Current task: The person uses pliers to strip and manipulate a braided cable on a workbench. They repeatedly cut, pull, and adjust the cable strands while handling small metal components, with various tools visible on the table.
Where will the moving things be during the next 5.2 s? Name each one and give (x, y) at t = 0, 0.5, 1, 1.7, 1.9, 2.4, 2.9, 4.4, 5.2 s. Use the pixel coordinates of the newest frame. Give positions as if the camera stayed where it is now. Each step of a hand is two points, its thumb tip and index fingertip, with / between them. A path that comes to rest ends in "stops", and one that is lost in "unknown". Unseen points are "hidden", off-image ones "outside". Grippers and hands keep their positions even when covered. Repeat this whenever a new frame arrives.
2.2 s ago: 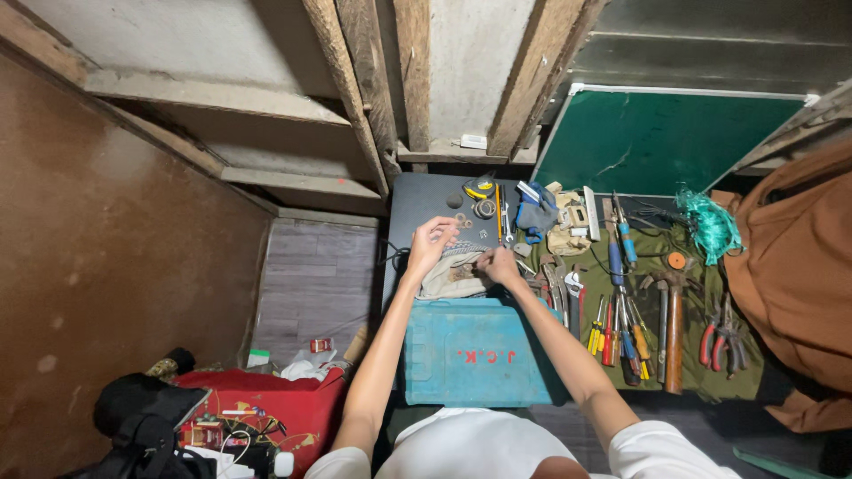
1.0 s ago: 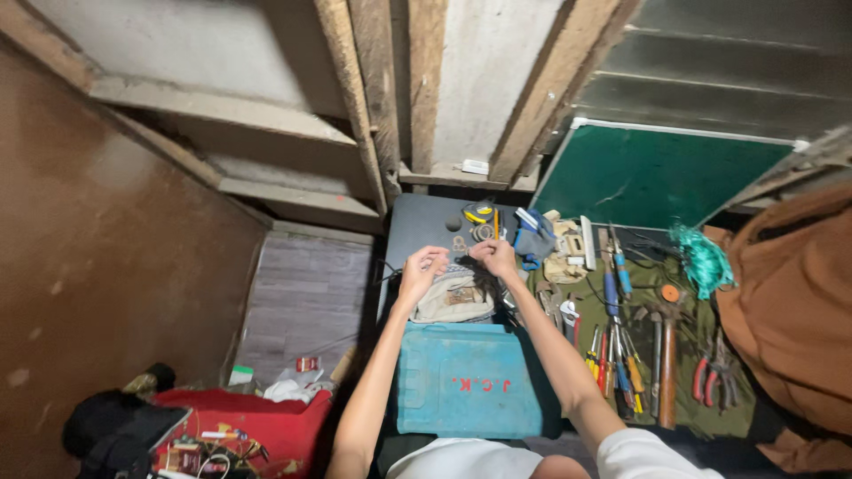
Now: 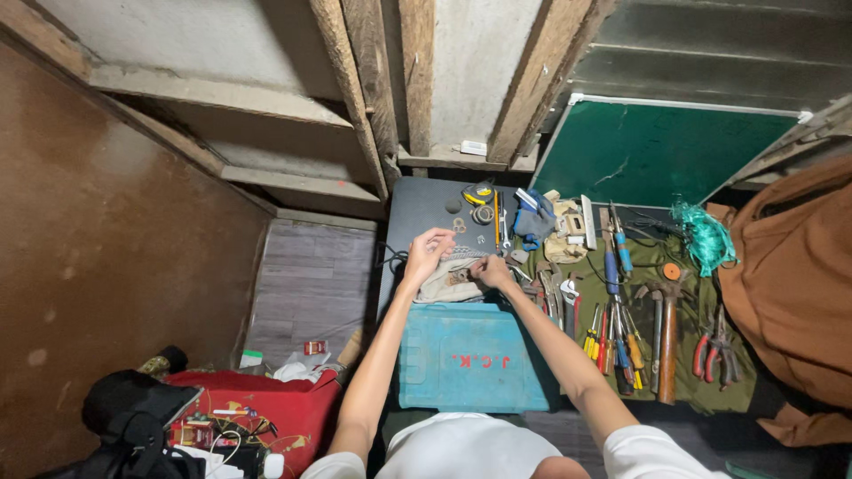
metal washer: (455, 228) (454, 229) (458, 222) (501, 239) (475, 271) hidden hidden hidden hidden
left hand: (450, 239)/(454, 235) (433, 251)/(436, 248) (430, 246)/(433, 243) (474, 232)/(477, 229) (464, 235)/(468, 232) (442, 241)/(445, 238) (435, 252)/(438, 249) (471, 261)/(473, 259) (470, 221)/(470, 210)
right hand: (471, 269)/(470, 268) (454, 230)/(457, 224) (457, 235)/(456, 232) (501, 238)/(498, 234) (472, 267)/(470, 267) (463, 260)/(461, 260) (454, 228)/(462, 228) (552, 256)/(544, 255) (569, 279)/(558, 280)

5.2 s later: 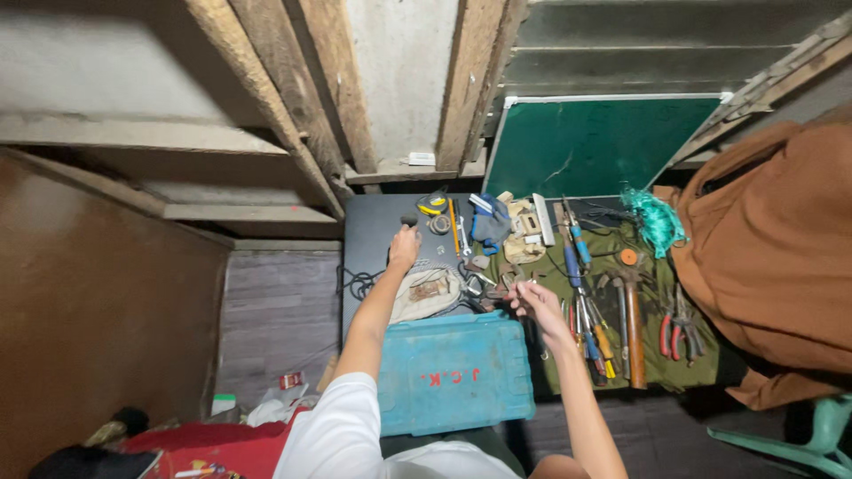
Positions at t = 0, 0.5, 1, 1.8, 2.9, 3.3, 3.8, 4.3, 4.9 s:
thin metal pin: hidden hidden (510, 292) (483, 282) hidden hidden hidden hidden hidden
left hand: (420, 240)/(419, 229) (428, 232)/(421, 226) (421, 236)/(428, 223) (434, 290)/(434, 284) (400, 269)/(405, 266) (403, 261)/(408, 257) (420, 253)/(424, 249) (400, 260)/(405, 256) (405, 257)/(412, 252)
right hand: (522, 287)/(512, 289) (548, 299)/(536, 299) (517, 283)/(506, 283) (502, 282)/(493, 285) (435, 254)/(435, 252) (441, 250)/(439, 250) (459, 242)/(452, 242) (453, 248)/(451, 248) (440, 265)/(437, 267)

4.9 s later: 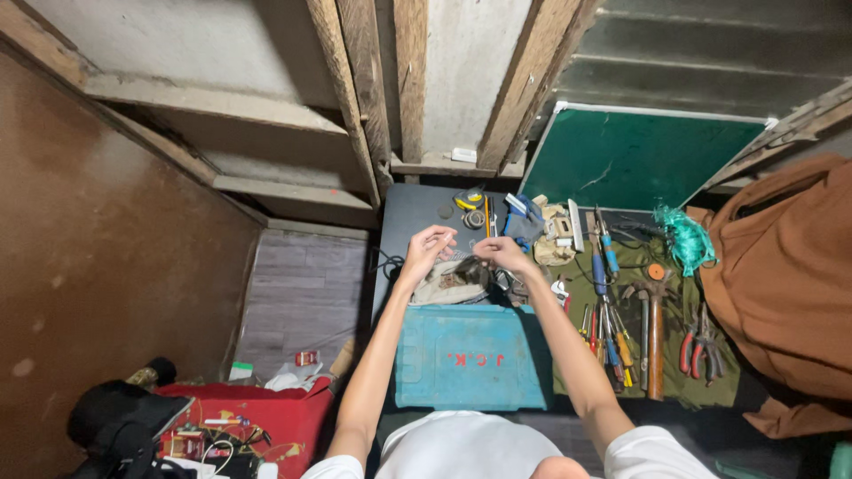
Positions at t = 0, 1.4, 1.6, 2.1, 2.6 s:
right hand: (476, 252)/(473, 254) (476, 243)/(476, 241) (477, 245)/(477, 241) (514, 221)/(510, 224) (491, 246)/(487, 245)

